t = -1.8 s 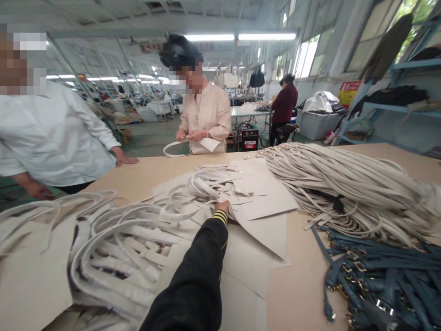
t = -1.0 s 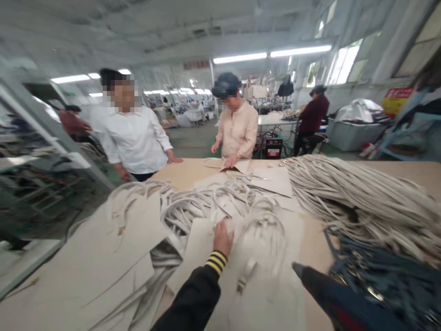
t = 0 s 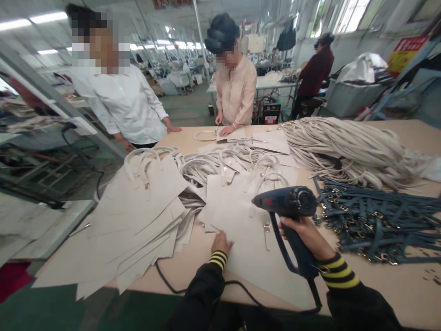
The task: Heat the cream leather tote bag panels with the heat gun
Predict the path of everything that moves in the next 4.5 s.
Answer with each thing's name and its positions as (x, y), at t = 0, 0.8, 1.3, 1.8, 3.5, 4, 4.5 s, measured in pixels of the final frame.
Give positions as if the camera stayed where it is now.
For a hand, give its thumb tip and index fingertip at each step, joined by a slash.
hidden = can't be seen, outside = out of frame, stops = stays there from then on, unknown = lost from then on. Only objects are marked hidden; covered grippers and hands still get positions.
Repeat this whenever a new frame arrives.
dark blue heat gun: (288, 202) (253, 298) hidden hidden (282, 289) (343, 263) (307, 207)
cream tote panel with buckle: (258, 248) (263, 246) (270, 239) (161, 205) (156, 209) (156, 209) hidden
cream tote panel with handle: hidden hidden hidden hidden (260, 224) (265, 222) (175, 183)
left hand: (231, 242)/(225, 236) (218, 233)/(219, 235) (237, 224)/(239, 220) (148, 184)/(153, 178) (229, 225)/(232, 227) (239, 209)/(241, 209) (148, 160)/(149, 158)
right hand: (281, 219)/(281, 221) outside unknown

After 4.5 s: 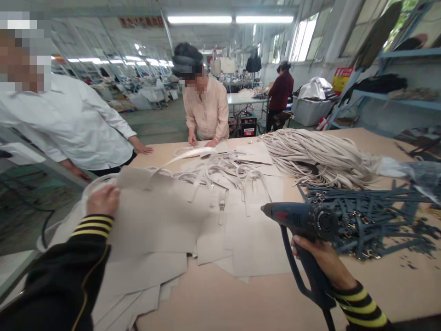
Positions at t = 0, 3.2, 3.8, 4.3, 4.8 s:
dark blue heat gun: (305, 221) (248, 190) (302, 201) (308, 226) (316, 264)
cream tote panel with handle: (158, 213) (138, 249) stops
cream tote panel with handle: hidden (239, 231) (262, 225) (269, 234) (117, 227)
right hand: (294, 237)/(291, 241) (243, 206)/(246, 210) (294, 219)/(297, 221) unknown

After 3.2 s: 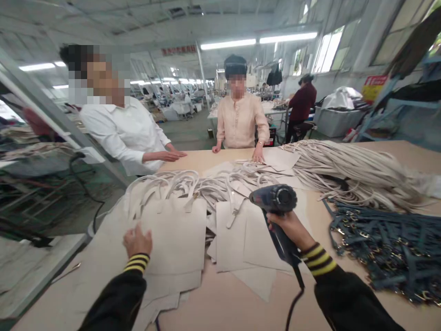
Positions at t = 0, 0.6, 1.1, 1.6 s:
dark blue heat gun: (275, 200) (334, 216) (342, 245) (355, 289)
cream tote panel with handle: (265, 239) (288, 238) (296, 248) (160, 220)
right hand: (270, 215)/(272, 219) (324, 235)/(327, 238) unknown

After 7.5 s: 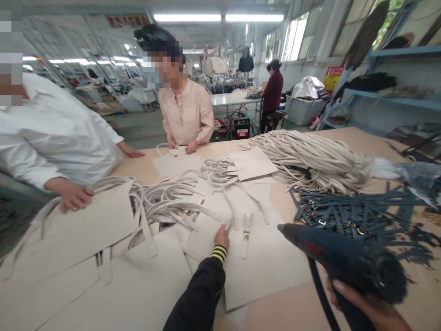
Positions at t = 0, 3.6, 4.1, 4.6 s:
dark blue heat gun: hidden hidden (248, 258) (312, 216)
cream tote panel with handle: hidden (106, 317) (119, 235) (119, 235)
cream tote panel with handle: hidden (259, 248) (259, 248) (268, 257)
left hand: (225, 233)/(227, 228) (66, 231)/(68, 233) (195, 267)/(198, 269) (231, 277)/(233, 280)

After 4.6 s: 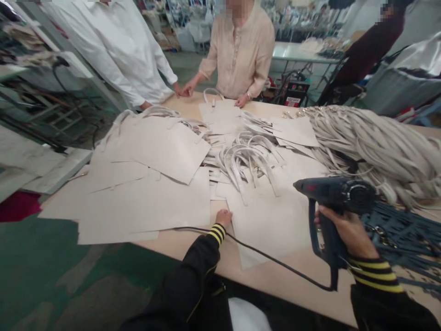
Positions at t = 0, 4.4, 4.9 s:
dark blue heat gun: (338, 194) (268, 184) (361, 176)
cream tote panel with buckle: hidden (264, 164) (279, 196)
left hand: (233, 214)/(234, 217) (194, 173)/(195, 173) (254, 195)/(252, 198)
right hand: (316, 211)/(317, 212) (260, 198)/(259, 202) (334, 184)/(335, 190)

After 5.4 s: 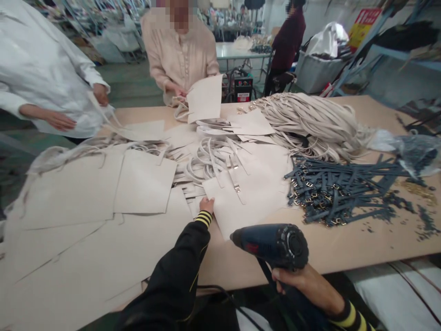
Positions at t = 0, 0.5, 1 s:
dark blue heat gun: (272, 245) (279, 239) (285, 174)
cream tote panel with buckle: (243, 198) (235, 200) (105, 205)
left hand: (213, 199)/(213, 200) (211, 199)/(214, 198) (64, 174)/(59, 177)
right hand: (275, 268)/(278, 283) (272, 259)/(276, 268) (275, 191)/(274, 191)

